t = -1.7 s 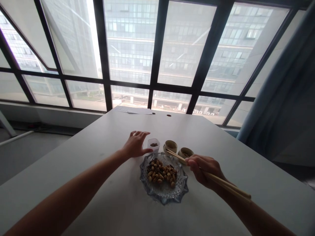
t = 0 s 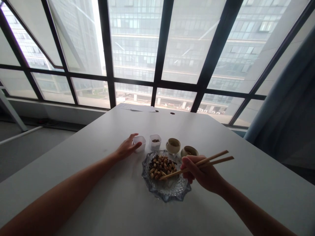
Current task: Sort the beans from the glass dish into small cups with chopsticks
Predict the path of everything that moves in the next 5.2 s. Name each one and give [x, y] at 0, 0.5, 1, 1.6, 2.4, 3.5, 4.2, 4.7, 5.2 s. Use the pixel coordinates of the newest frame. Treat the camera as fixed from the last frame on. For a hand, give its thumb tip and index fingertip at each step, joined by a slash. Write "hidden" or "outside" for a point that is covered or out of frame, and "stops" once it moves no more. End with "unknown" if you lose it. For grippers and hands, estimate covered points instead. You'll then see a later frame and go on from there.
pair of wooden chopsticks: [196, 167] [201, 165] [198, 161] [201, 152] [201, 152] [201, 152] [193, 145] [191, 162] [193, 163]
small dark red bean: hidden hidden hidden [167, 152] [165, 153] [166, 154] [161, 139] hidden hidden
left hand: [141, 142]/[138, 135] [143, 147]/[139, 136] [144, 147]/[139, 136] [143, 147]/[139, 136] [143, 148]/[139, 136] [155, 146]/[152, 132] [157, 148]/[158, 133] [158, 148]/[156, 134] [142, 149]/[141, 137]
right hand: [184, 157]/[183, 171] [186, 157]/[184, 169] [188, 151]/[183, 161] [197, 140]/[194, 150] [195, 140]/[192, 150] [195, 142]/[192, 151] [187, 135]/[181, 142] [185, 149]/[187, 164] [186, 151]/[186, 165]

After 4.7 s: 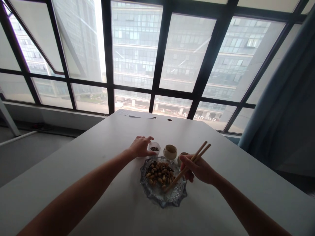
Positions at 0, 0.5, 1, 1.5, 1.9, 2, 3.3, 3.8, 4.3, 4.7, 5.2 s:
pair of wooden chopsticks: [187, 168] [188, 169] [187, 168] [185, 179] [186, 180] [186, 182] [184, 179] [185, 176] [185, 161] [182, 165] [181, 166]
left hand: [156, 154]/[154, 140] [140, 155]/[139, 143] [142, 157]/[139, 143] stops
right hand: [180, 155]/[183, 170] [181, 157]/[183, 171] [175, 162]/[175, 172] [168, 172]/[171, 181] [167, 176]/[168, 183] [167, 177]/[169, 185] [167, 174]/[166, 180] [169, 170]/[169, 179] [181, 153]/[178, 161] [179, 155]/[177, 164] [178, 156]/[177, 165]

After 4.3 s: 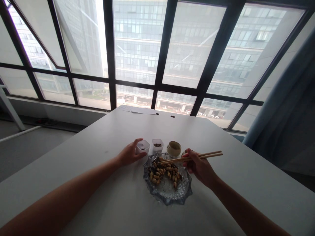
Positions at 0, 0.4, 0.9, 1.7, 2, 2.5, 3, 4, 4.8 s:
pair of wooden chopsticks: [190, 158] [187, 162] [186, 163] [186, 164] [192, 157] [175, 147] [187, 166] [195, 167] [200, 153]
small black bean: hidden hidden hidden hidden [161, 154] [145, 146] hidden hidden hidden
right hand: [187, 150]/[183, 158] [185, 152]/[182, 162] [184, 153]/[182, 163] [183, 154]/[180, 163] [190, 148]/[186, 155] [164, 141]/[163, 148] [175, 160]/[176, 172] [179, 163]/[181, 174] [193, 142]/[192, 152]

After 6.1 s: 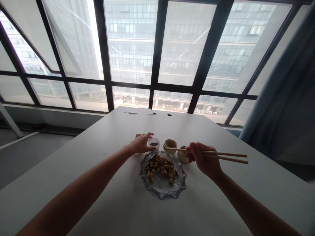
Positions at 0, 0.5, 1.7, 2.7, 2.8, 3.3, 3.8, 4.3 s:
pair of wooden chopsticks: [205, 153] [185, 147] hidden [189, 165] [189, 158] [195, 148] [210, 141] [216, 139]
small dark red bean: [164, 147] [157, 140] hidden hidden hidden hidden hidden hidden
pale tan nut: hidden hidden hidden hidden hidden [160, 151] [170, 139] [179, 138]
left hand: [155, 148]/[154, 135] [154, 149]/[157, 134] [142, 149]/[138, 139] [142, 149]/[138, 139] [142, 149]/[138, 139] [140, 153]/[140, 139] [147, 145]/[143, 132] [174, 154]/[171, 142]
right hand: [190, 144]/[186, 152] [174, 141]/[172, 148] unknown

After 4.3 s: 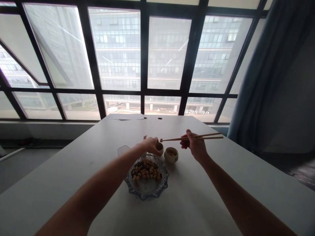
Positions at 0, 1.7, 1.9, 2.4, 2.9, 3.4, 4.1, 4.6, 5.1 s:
pair of wooden chopsticks: [192, 138] hidden [168, 154] [174, 148] [176, 151] [172, 164] [176, 156] [172, 154] [172, 149]
small dark red bean: hidden hidden [137, 160] [147, 152] [142, 151] [139, 154] [143, 148] [141, 144] hidden
left hand: [161, 156]/[158, 144] [125, 148]/[126, 145] [125, 148]/[126, 145] [125, 148]/[126, 145] [126, 149]/[126, 146] [129, 157]/[126, 145] [137, 153]/[134, 139] [142, 152]/[145, 137] [142, 152]/[143, 137]

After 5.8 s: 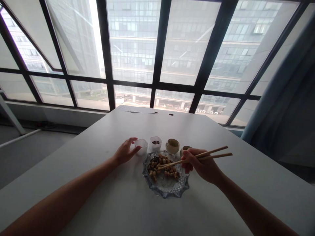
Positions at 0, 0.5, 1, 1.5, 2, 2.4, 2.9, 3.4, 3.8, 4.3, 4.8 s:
pair of wooden chopsticks: [194, 159] [195, 160] [190, 171] [195, 149] [197, 148] [204, 165] [204, 183] [210, 160] [212, 157] [197, 149] [195, 157]
small dark red bean: hidden hidden hidden [159, 152] [163, 150] [162, 151] [161, 153] [167, 147] [168, 140] hidden hidden
left hand: [141, 145]/[138, 139] [142, 147]/[139, 139] [142, 147]/[139, 140] [142, 147]/[139, 139] [142, 147]/[139, 140] [143, 153]/[139, 139] [139, 153]/[140, 137] [154, 146]/[151, 131] [157, 147]/[160, 131] [157, 147]/[159, 130] [152, 143]/[149, 134]
right hand: [182, 152]/[182, 163] [181, 154]/[181, 163] [172, 166]/[175, 174] [189, 142]/[188, 150] [190, 140]/[192, 147] [183, 158]/[187, 165] [179, 168]/[182, 175] [190, 152]/[194, 161] [194, 147]/[194, 156] [183, 141]/[182, 149] [182, 151]/[188, 163]

